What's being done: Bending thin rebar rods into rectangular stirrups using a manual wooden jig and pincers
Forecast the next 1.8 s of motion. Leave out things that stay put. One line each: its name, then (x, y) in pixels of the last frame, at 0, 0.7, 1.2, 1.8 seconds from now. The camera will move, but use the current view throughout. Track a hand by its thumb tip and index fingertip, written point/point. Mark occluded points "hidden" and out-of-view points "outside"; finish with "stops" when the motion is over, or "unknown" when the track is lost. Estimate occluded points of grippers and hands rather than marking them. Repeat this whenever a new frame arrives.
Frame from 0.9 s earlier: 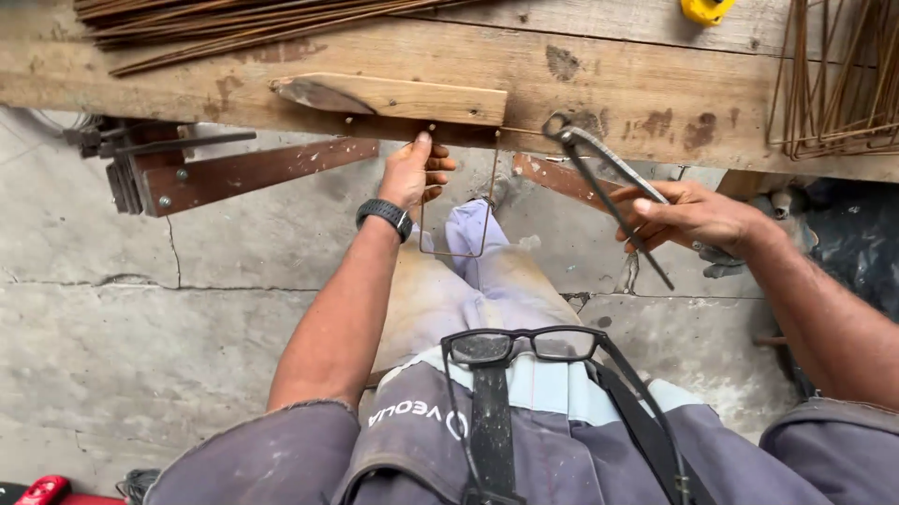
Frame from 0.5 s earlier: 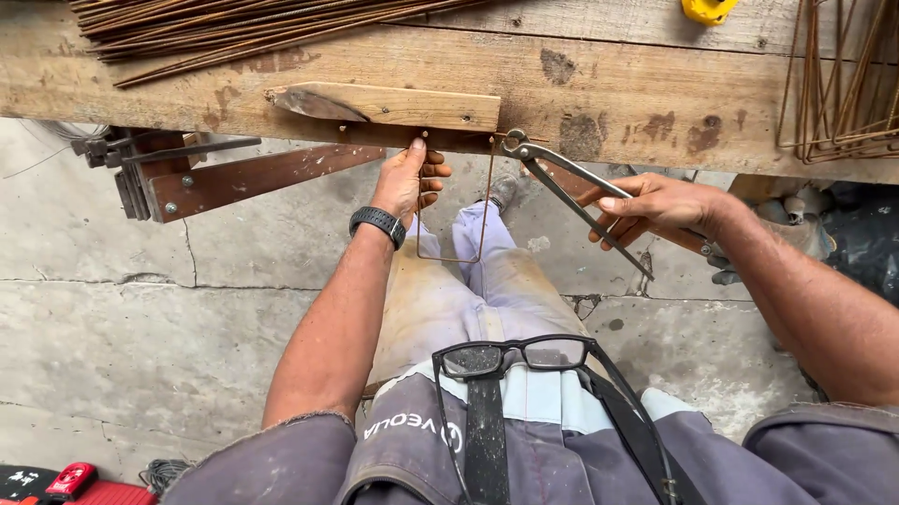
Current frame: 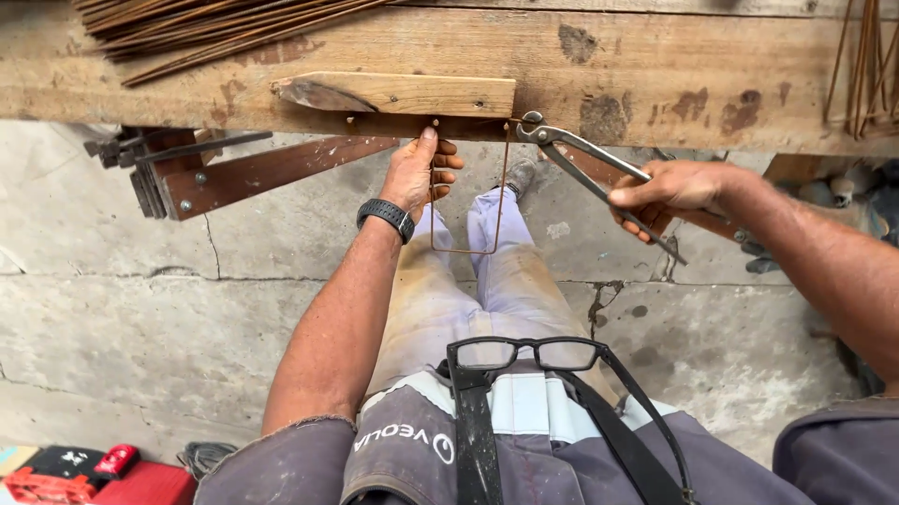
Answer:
steel pincers: (587, 167) (467, 190) (506, 222) (545, 255)
left hand: (430, 127)/(450, 146) (438, 121)/(457, 152) (453, 214)/(453, 209) (444, 245)/(435, 245)
right hand: (609, 199)/(616, 219) (410, 222)/(419, 224) (481, 255)/(479, 248) (540, 277)/(547, 286)

